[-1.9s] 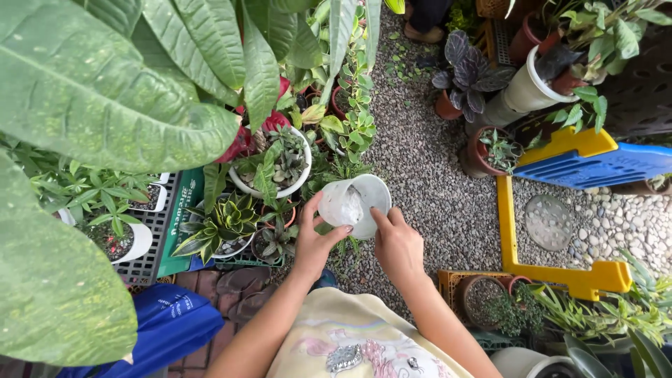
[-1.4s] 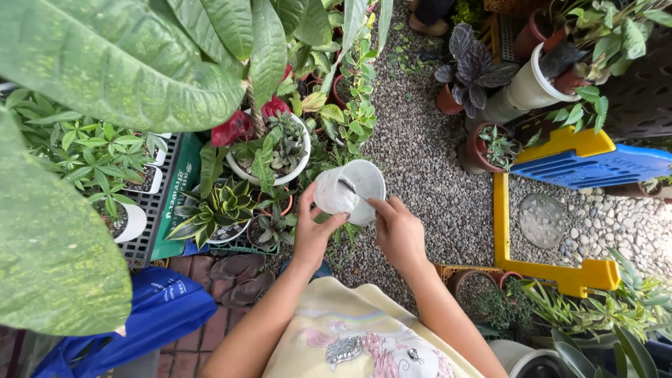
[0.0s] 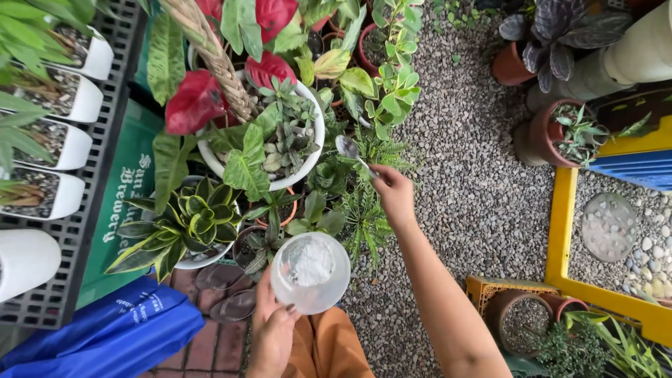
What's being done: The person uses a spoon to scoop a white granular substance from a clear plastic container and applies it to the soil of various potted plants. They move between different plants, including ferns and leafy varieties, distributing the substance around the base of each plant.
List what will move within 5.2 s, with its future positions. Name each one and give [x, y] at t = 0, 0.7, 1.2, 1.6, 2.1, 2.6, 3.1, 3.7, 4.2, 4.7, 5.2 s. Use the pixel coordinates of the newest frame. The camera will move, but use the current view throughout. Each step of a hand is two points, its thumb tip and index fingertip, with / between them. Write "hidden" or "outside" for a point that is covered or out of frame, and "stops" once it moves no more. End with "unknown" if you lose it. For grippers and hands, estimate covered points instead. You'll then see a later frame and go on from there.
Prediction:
clear plastic container of white powder: [311, 272] [304, 279] [307, 275] [307, 274] [314, 238] [335, 214] [337, 211] [328, 204] [311, 231] [311, 235] [312, 223]
metal spoon: [357, 158] [315, 137] [313, 149] [313, 148] [372, 161] [350, 208] [350, 203] [356, 205] [353, 168] [321, 145] [364, 174]
left hand: [287, 309]/[276, 261] [287, 311]/[274, 269] [290, 306]/[278, 266] [290, 305]/[279, 266] [302, 267]/[283, 237] [336, 242]/[305, 212] [334, 239]/[302, 206] [326, 231]/[296, 207] [305, 257]/[283, 232] [306, 262]/[284, 236] [307, 248]/[283, 225]
right hand: [374, 180]/[371, 168] [322, 157]/[323, 142] [318, 156]/[320, 146] [319, 153]/[322, 146] [384, 191]/[379, 177] [367, 233]/[361, 215] [368, 229]/[357, 209] [377, 229]/[371, 214] [370, 191]/[367, 180] [329, 152]/[328, 139] [380, 201]/[374, 190]

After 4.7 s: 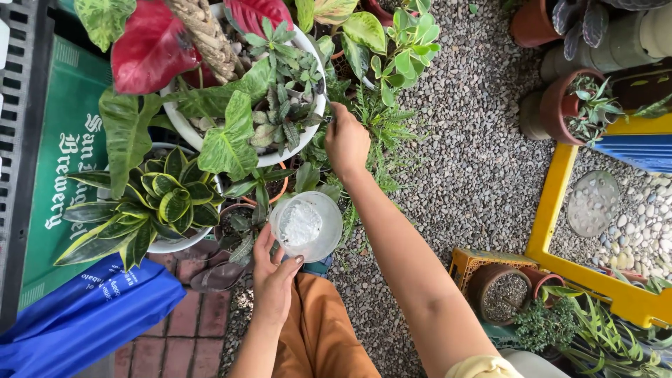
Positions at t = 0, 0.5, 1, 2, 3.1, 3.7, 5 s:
clear plastic container of white powder: [306, 226] [306, 210] [338, 197] [301, 202] [307, 225] [316, 227] [406, 246]
metal spoon: [323, 111] [375, 155] [359, 203] [381, 144] [365, 80] [338, 88] [479, 302]
left hand: [298, 260]/[272, 224] [299, 242]/[271, 210] [328, 231]/[300, 192] [295, 239]/[265, 199] [298, 260]/[272, 222] [308, 261]/[281, 221] [368, 290]/[337, 212]
right hand: [333, 121]/[333, 105] [391, 190]/[385, 176] [386, 246]/[377, 222] [403, 184]/[395, 163] [371, 91]/[362, 103] [373, 87]/[360, 102] [471, 369]/[485, 333]

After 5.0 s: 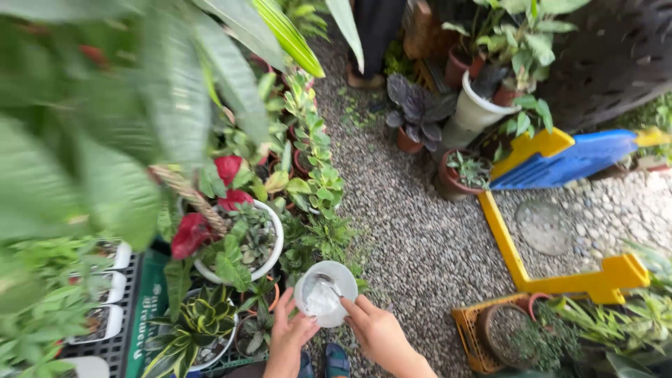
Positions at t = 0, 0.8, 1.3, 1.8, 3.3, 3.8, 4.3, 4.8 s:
clear plastic container of white powder: [326, 293] [306, 295] [315, 295] [327, 295] [343, 299] [339, 300] [318, 291] [311, 300]
metal spoon: [335, 289] [305, 293] [325, 279] [333, 287] [346, 318] [343, 320] [321, 312] [315, 310]
left hand: [310, 318]/[290, 292] [291, 325]/[268, 292] [304, 323]/[280, 287] [314, 323]/[288, 285] [329, 327]/[304, 289] [327, 330]/[299, 290] [306, 330]/[276, 285] [302, 333]/[272, 295]
right hand: [348, 321]/[342, 300] [327, 329]/[314, 306] [360, 305]/[342, 284] [369, 306]/[349, 290] [385, 322]/[357, 318] [382, 318]/[355, 316] [360, 310]/[335, 308] [359, 313]/[332, 307]

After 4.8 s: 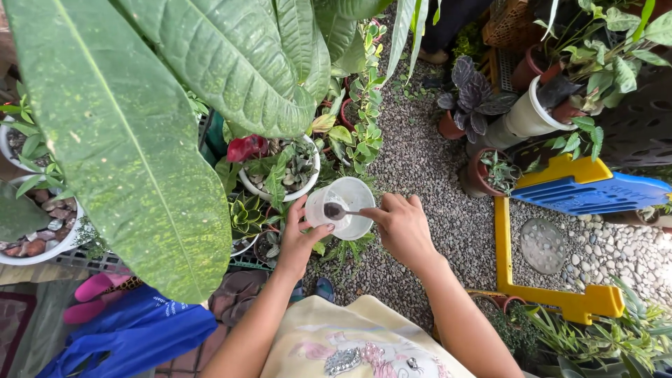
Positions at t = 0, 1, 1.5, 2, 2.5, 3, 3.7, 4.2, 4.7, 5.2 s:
clear plastic container of white powder: [340, 208] [210, 181] [200, 188] [202, 204] [192, 205] [201, 204] [179, 209] [164, 212] [160, 257] [144, 279]
metal spoon: [346, 212] [240, 175] [223, 117] [221, 124] [218, 132] [198, 198] [195, 210] [208, 213] [211, 142] [219, 163]
left hand: [329, 229]/[307, 197] [201, 204]/[181, 193] [189, 206]/[178, 194] [192, 224]/[178, 213] [183, 224]/[173, 214] [190, 227]/[174, 210] [172, 233]/[155, 224] [161, 238]/[141, 227] [157, 283]/[136, 271] [142, 307]/[124, 296]
right hand: [382, 225]/[361, 214] [265, 184]/[255, 179] [234, 124]/[230, 117] [217, 106]/[219, 103] [238, 147]/[232, 139] [232, 204]/[207, 193] [235, 223]/[207, 209] [239, 223]/[223, 210] [228, 150]/[220, 144] [201, 137]/[200, 128]

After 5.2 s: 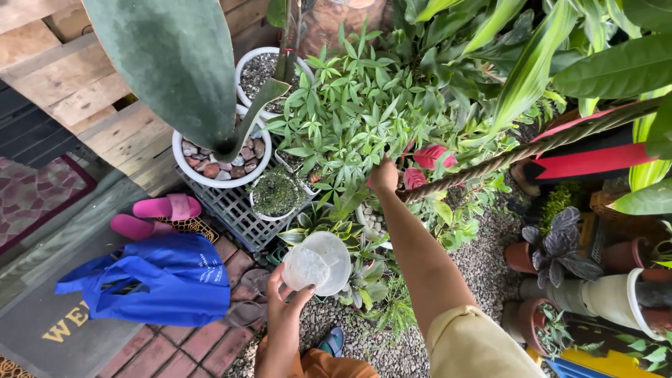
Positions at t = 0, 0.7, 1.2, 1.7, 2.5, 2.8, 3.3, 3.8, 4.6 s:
clear plastic container of white powder: [317, 264] [364, 239] [389, 249] [367, 230] [316, 249] [320, 247] [326, 250] [351, 246] [363, 243]
metal spoon: [399, 200] [411, 243] [404, 253] [398, 246] hidden hidden hidden [387, 252] [382, 248]
left hand: [310, 289]/[286, 265] [359, 258]/[335, 235] [383, 268]/[360, 238] [361, 251]/[336, 226] [310, 273]/[287, 252] [312, 273]/[291, 250] [317, 274]/[297, 250] [343, 266]/[321, 242] [358, 269]/[332, 237]
right hand: [377, 164]/[380, 156] [435, 267]/[426, 250] [425, 277]/[409, 254] [419, 271]/[410, 252] [363, 187]/[363, 178] [358, 185]/[359, 181] [360, 184]/[360, 176] [406, 278]/[400, 262] [401, 283]/[393, 259]

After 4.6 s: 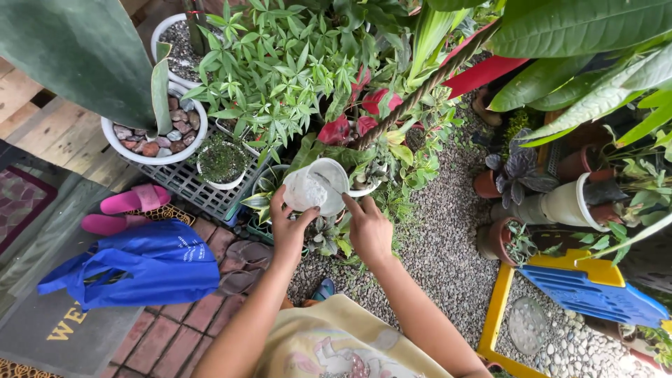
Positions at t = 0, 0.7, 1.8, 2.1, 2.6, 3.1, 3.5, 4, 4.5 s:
clear plastic container of white powder: [316, 187] [270, 215] [278, 216] [315, 208] [372, 214] [397, 218] [395, 224] [392, 233] [376, 222]
metal spoon: [333, 187] [309, 167] [314, 166] [352, 211] [380, 217] [405, 219] [399, 238] [393, 240] [383, 236]
left hand: [315, 211]/[286, 187] [269, 238]/[242, 221] [275, 240]/[252, 223] [311, 229]/[288, 207] [367, 233]/[345, 204] [387, 237]/[369, 205] [378, 235]/[363, 205] [376, 239]/[364, 208] [358, 229]/[350, 207]
right hand: [356, 216]/[344, 195] [327, 183]/[320, 172] [332, 186]/[326, 175] [375, 229]/[365, 215] [397, 244]/[386, 221] [418, 250]/[412, 228] [426, 262]/[408, 244] [427, 267]/[399, 244] [418, 256]/[390, 236]

